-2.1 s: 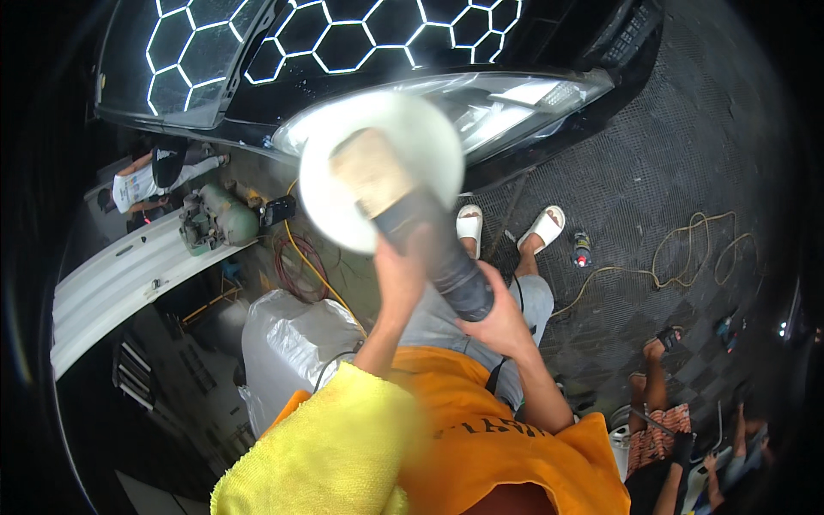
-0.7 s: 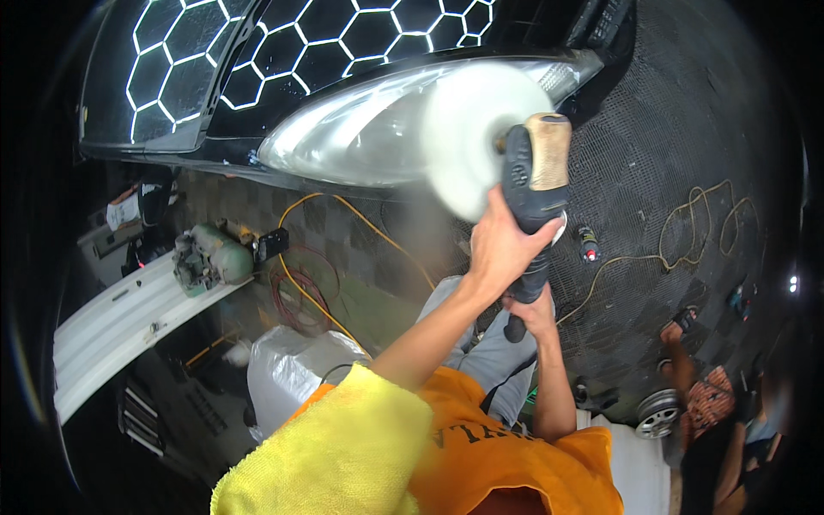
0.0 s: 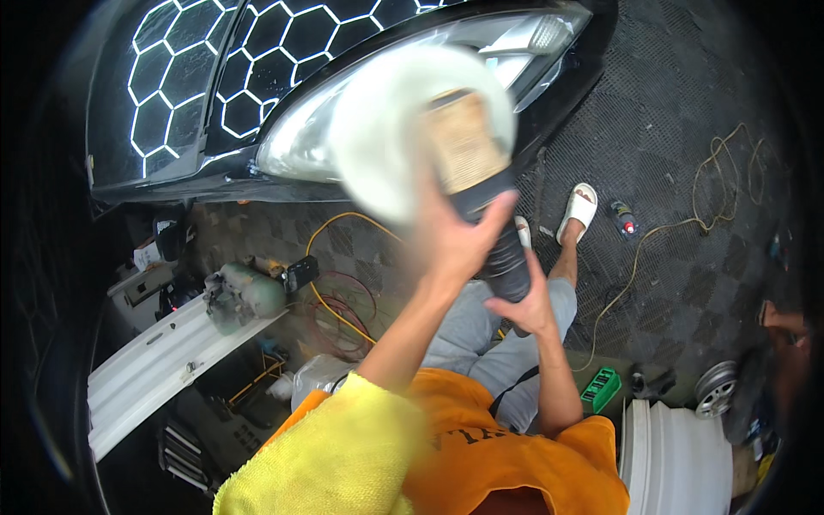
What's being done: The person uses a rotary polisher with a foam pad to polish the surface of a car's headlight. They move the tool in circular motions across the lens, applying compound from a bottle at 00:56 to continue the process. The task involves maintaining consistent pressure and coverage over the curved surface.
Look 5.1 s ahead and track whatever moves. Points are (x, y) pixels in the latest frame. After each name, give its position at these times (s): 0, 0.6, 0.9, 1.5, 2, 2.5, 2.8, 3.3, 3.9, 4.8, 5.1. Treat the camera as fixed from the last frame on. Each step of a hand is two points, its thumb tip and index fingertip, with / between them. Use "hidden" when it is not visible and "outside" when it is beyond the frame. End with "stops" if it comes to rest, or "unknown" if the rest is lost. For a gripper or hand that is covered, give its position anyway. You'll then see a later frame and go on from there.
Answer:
rotary polisher with white pad: (466, 170) (425, 188) (373, 222) (533, 128) (468, 129) (433, 144) (468, 139) (511, 137) (521, 143) (400, 185) (447, 168)
left hand: (513, 198)/(432, 149) (465, 213)/(376, 174) (388, 227)/(319, 226) (591, 124)/(478, 103) (512, 121)/(400, 136) (466, 123)/(351, 148) (511, 137)/(396, 137) (565, 134)/(449, 116) (569, 150)/(462, 129) (433, 188)/(350, 217) (494, 161)/(381, 174)
right hand: (490, 302)/(515, 244) (465, 313)/(488, 251) (476, 320)/(481, 243) (612, 283)/(609, 217) (604, 286)/(591, 190) (587, 301)/(567, 205) (601, 292)/(587, 202) (602, 285)/(596, 208) (597, 278)/(596, 207) (553, 298)/(533, 207) (576, 310)/(568, 223)

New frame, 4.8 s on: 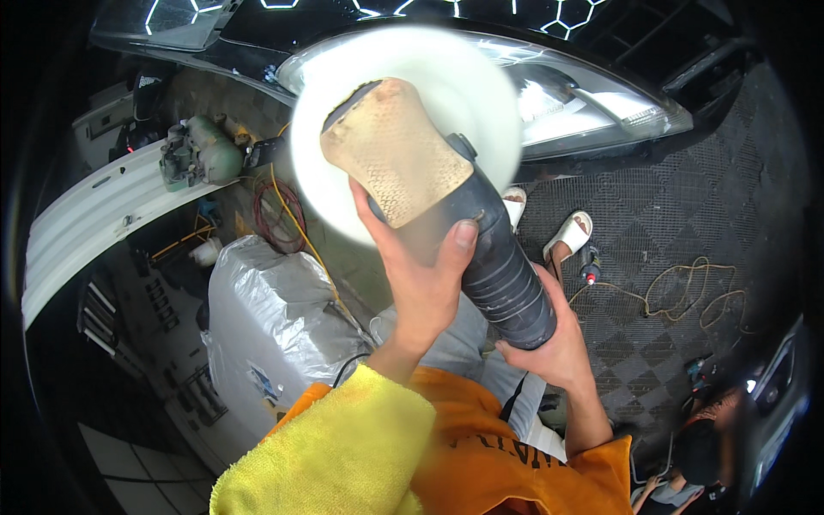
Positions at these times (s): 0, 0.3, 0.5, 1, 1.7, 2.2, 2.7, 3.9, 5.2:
rotary polisher with white pad: (427, 187) (481, 197) (571, 199) (448, 211) (528, 219) (637, 201) (644, 204) (636, 202) (484, 158)
left hand: (463, 229)/(361, 192) (531, 245)/(417, 175) (618, 256)/(540, 151) (481, 235)/(376, 195) (589, 258)/(516, 203) (664, 246)/(640, 175) (677, 245)/(650, 185) (670, 243)/(648, 192) (538, 237)/(504, 170)
right hand: (503, 347)/(530, 266) (515, 362)/(547, 288) (543, 360)/(578, 300) (505, 341)/(524, 269) (541, 333)/(555, 275) (596, 311)/(608, 267) (624, 304)/(633, 263) (623, 300)/(630, 256) (451, 266)/(464, 209)

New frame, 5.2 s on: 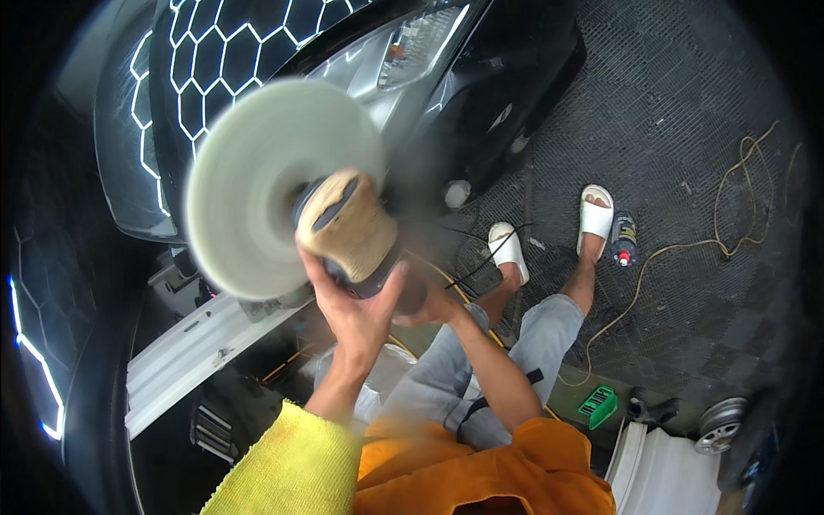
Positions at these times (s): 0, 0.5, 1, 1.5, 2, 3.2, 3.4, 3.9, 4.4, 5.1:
rotary polisher with white pad: (335, 221) (399, 128) (368, 183) (439, 84) (416, 113) (483, 47) (467, 67) (388, 202) (386, 235) (542, 120)
left hand: (401, 267)/(299, 236) (462, 198)/(400, 95) (434, 243)/(346, 174) (506, 163)/(458, 34) (488, 193)/(421, 82) (539, 117)/outside (530, 142)/(480, 19) (454, 256)/(359, 194) (437, 268)/(332, 253) (617, 143)/(491, 98)
right hand: (395, 324)/(391, 265) (389, 288)/(380, 237) (383, 317)/(377, 260) (421, 268)/(411, 212) (418, 285)/(412, 234) (444, 237)/(442, 180) (441, 251)/(439, 195) (426, 322)/(421, 273) (494, 331)/(495, 268) (635, 262)/(625, 199)

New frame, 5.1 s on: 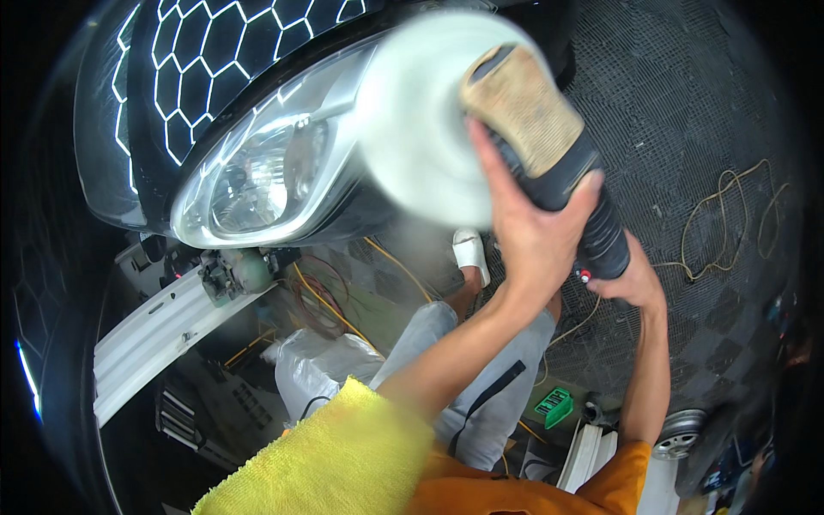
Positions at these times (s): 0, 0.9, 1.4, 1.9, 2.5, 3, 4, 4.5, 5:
rotary polisher with white pad: (518, 144) (537, 145) (554, 140) (418, 227) (375, 201) (344, 237) (338, 224) (282, 272) (319, 251)
left hand: (590, 181)/(468, 123) (616, 177)/(499, 131) (624, 179)/(512, 125) (485, 244)/(357, 236) (414, 252)/(303, 205) (363, 290)/(302, 238) (346, 281)/(268, 223) (281, 304)/(233, 273) (320, 293)/(276, 267)
right hand: (594, 286)/(592, 224) (620, 278)/(611, 215) (624, 279)/(617, 223) (547, 313)/(534, 239) (468, 351)/(486, 276) (411, 356)/(427, 303) (385, 360)/(405, 316) (356, 371)/(368, 317) (418, 361)/(426, 292)

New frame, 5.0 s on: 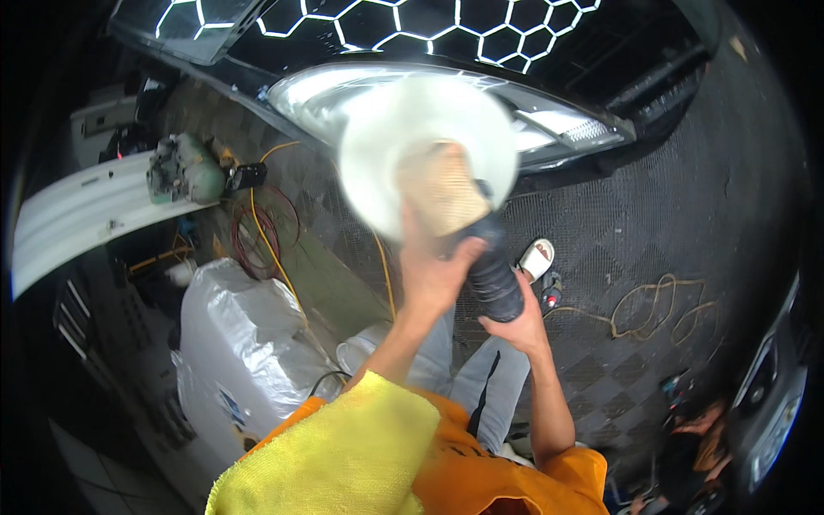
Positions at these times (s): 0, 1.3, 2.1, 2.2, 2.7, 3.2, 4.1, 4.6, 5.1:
rotary polisher with white pad: (453, 203) (374, 206) (330, 191) (329, 189) (313, 181) (287, 173) (380, 217) (320, 179) (306, 172)
left hand: (472, 240)/(414, 196) (295, 212)/(311, 221) (254, 194)/(267, 201) (255, 191)/(267, 197) (238, 174)/(249, 182) (213, 163)/(223, 168) (315, 207)/(325, 217) (252, 176)/(263, 181) (236, 168)/(247, 174)
right hand: (483, 319)/(505, 270) (473, 276)/(473, 226) (416, 253)/(420, 204) (412, 250)/(417, 203) (392, 254)/(404, 207) (363, 242)/(370, 196) (450, 286)/(455, 241) (396, 235)/(399, 192) (379, 234)/(389, 189)

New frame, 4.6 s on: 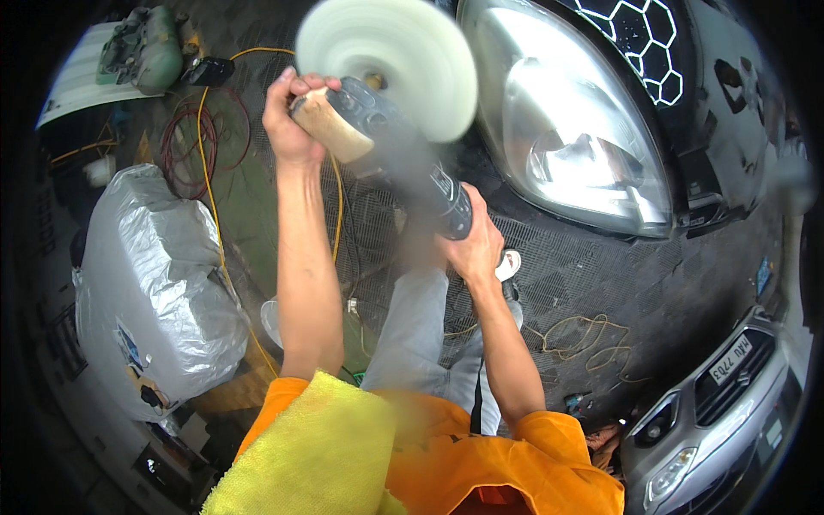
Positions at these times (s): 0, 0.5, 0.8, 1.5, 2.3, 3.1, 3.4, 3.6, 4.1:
rotary polisher with white pad: (386, 126) (376, 109) (398, 131) (463, 233) (458, 170) (564, 244) (509, 193) (546, 187) (531, 150)
left hand: (281, 76)/(298, 92) (270, 52)/(291, 70) (289, 73)/(311, 97) (392, 200)/(405, 217) (367, 5)/(425, 28) (609, 130)/(617, 147) outside/(470, 3) outside/(504, 12) outside
right hand: (439, 229)/(469, 185) (421, 223)/(457, 175) (432, 235)/(471, 196) (505, 311)/(523, 273) (487, 322)/(521, 254) (529, 392)/(556, 328) (519, 441)/(553, 320) (545, 465)/(574, 342) (556, 475)/(581, 337)

